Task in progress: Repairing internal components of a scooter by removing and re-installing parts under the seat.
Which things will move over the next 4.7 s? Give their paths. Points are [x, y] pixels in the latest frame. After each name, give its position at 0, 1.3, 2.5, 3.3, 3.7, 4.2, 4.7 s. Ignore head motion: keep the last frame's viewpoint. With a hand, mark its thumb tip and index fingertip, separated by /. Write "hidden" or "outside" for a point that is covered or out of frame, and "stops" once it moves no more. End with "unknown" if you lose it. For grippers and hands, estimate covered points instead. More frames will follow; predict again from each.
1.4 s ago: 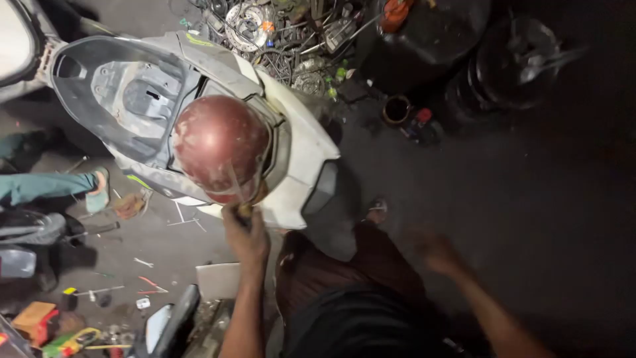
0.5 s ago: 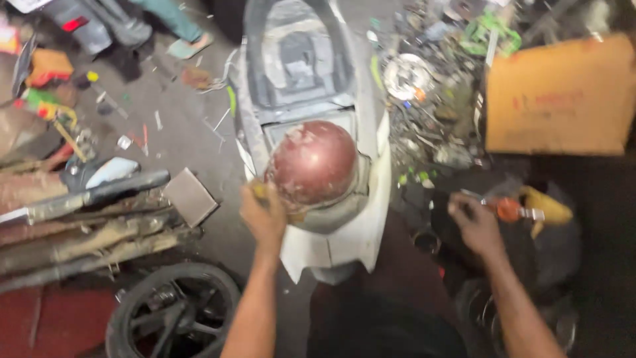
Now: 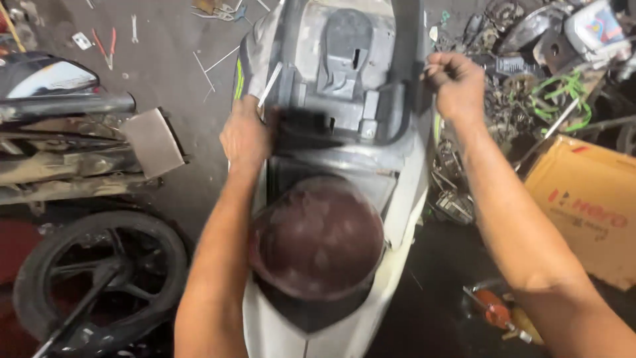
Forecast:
screwdriver with black and yellow handle: [261, 103] [283, 113] [405, 148] [401, 144] [406, 144] [412, 140] [407, 125]
small metal screw: hidden hidden hidden [419, 168] [422, 168] [425, 166] [449, 150]
left hand: [273, 110]/[254, 105] [288, 112]/[277, 98] [403, 169]/[400, 150] [401, 169]/[396, 149] [410, 173]/[398, 150] [414, 170]/[406, 145] [418, 138]/[403, 134]
right hand: [430, 66]/[428, 61] [458, 149]/[469, 138] [422, 178]/[440, 159] [417, 178]/[423, 171] [421, 174]/[428, 168] [424, 175]/[432, 171] [445, 156]/[455, 152]

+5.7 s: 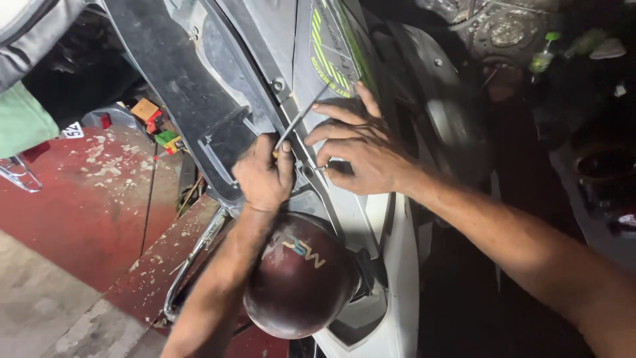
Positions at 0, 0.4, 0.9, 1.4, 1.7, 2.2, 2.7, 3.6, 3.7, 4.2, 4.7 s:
screwdriver with black and yellow handle: [278, 148] [276, 147] [277, 149] [278, 147] [280, 150] [280, 151] [281, 150] [286, 149] [286, 149] [287, 151] [391, 110]
small metal screw: [320, 168] [310, 168] [307, 171] [305, 174] [304, 175] [303, 178] [303, 179] [305, 179] [307, 181] [296, 189] [296, 189]
left hand: [289, 141]/[277, 146] [284, 139]/[276, 140] [285, 139]/[276, 140] [288, 139]/[277, 145] [288, 141]/[276, 147] [289, 144]/[277, 149] [290, 146]/[277, 151] [294, 148]/[280, 148] [294, 147]/[281, 148] [296, 149]/[281, 151] [332, 196]/[285, 150]
right hand: [332, 172]/[333, 170] [321, 173]/[326, 169] [315, 176]/[317, 171] [313, 170]/[318, 164] [318, 176]/[324, 174] [310, 182]/[314, 175] [315, 180]/[315, 173] [321, 180]/[320, 175] [320, 179]/[319, 173] [297, 172]/[301, 158] [390, 154]/[382, 100]

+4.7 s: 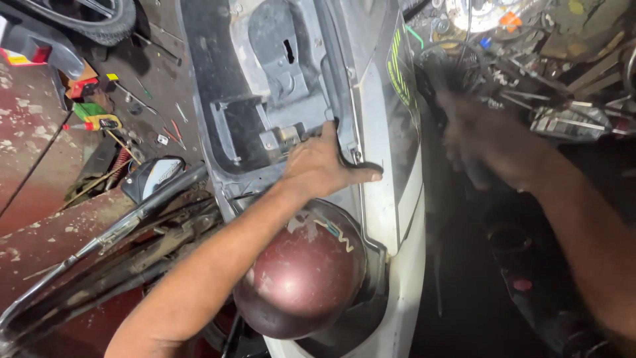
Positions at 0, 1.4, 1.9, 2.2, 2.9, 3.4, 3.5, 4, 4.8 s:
screwdriver with black and yellow handle: [452, 114] [419, 145] [428, 136] [427, 134] [427, 142] [430, 150] [427, 148] [431, 150] [427, 140]
left hand: [377, 176]/[330, 127] [368, 171]/[330, 131] stops
right hand: [441, 151]/[442, 107] [432, 152]/[413, 141] [463, 128]/[463, 100] [464, 125]/[463, 103] [460, 141]/[457, 120] [466, 157]/[464, 130] [465, 147]/[456, 129] [468, 147]/[460, 128] [450, 143]/[443, 139]

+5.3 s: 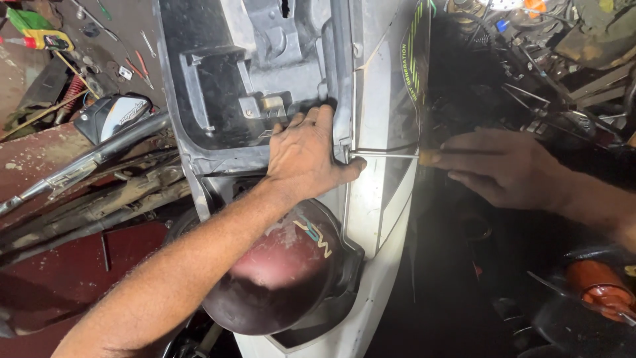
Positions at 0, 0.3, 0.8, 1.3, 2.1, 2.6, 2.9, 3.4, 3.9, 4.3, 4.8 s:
screwdriver with black and yellow handle: [430, 157] [430, 152] [428, 153] [430, 150] [429, 150] [427, 149] [426, 167] [422, 149] [432, 184] outside [175, 330]
left hand: [358, 169]/[326, 116] [356, 166]/[326, 117] [357, 164]/[326, 119] [359, 165]/[329, 120] [358, 159]/[331, 121] [356, 156]/[331, 117] [356, 158]/[329, 115] [360, 159]/[332, 112] [363, 170]/[331, 102] outside [189, 345]/[190, 336]
right hand: [450, 175]/[435, 160] [449, 160]/[433, 153] [438, 165]/[438, 139] [442, 158]/[444, 138] [450, 162]/[427, 146] [437, 162]/[420, 141] [440, 183]/[434, 152] [444, 163]/[422, 150] [445, 206]/[430, 173] outside [205, 338]/[200, 311]

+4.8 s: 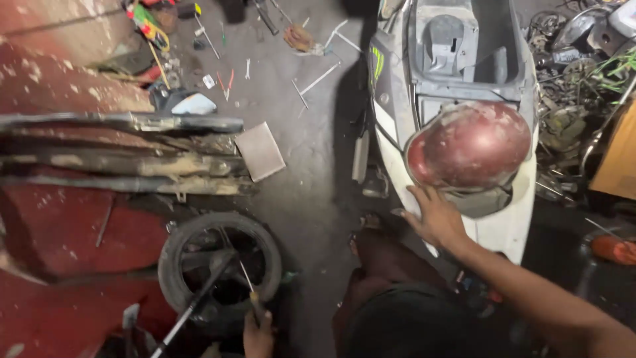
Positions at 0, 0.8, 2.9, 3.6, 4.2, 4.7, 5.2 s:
screwdriver with black and yellow handle: [252, 293] [249, 117] hidden hidden hidden hidden hidden
metal T-handle socket wrench: [346, 39] [346, 39] [326, 44] [415, 34] [413, 29] [415, 34] [413, 40]
left hand: [271, 310]/[262, 308] [249, 119]/[255, 128] [320, 60]/[323, 58] [433, 15]/[420, 6] stops

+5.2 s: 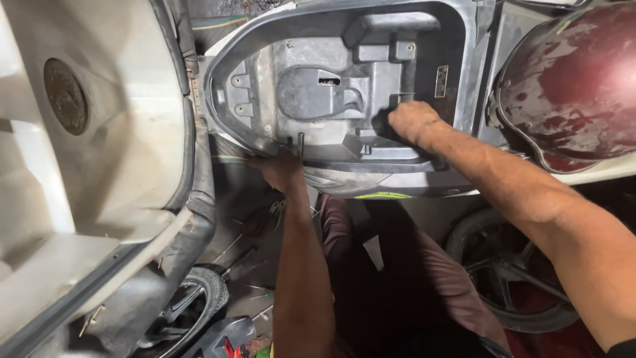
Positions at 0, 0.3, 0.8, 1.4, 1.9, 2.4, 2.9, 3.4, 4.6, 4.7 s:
metal T-handle socket wrench: [300, 151] [294, 160] [274, 239] [313, 255] [388, 115] [483, 182] [454, 174] [473, 146] [455, 145] [461, 145]
left hand: [279, 144]/[253, 153] [281, 144]/[258, 150] [305, 271]/[295, 270] [353, 320]/[339, 313] [430, 210]/[424, 191] [470, 212]/[477, 165] [464, 180]/[460, 153] [459, 160]/[457, 135] [462, 145]/[466, 131] [466, 149]/[472, 133]
right hand: [402, 122]/[402, 123] [399, 120]/[401, 123] [396, 120]/[398, 121] [389, 125]/[390, 128] [460, 185]/[439, 131] [536, 228]/[521, 203] [506, 195]/[507, 191] [486, 149]/[495, 160] [588, 194]/[569, 114] [555, 187]/[549, 119]

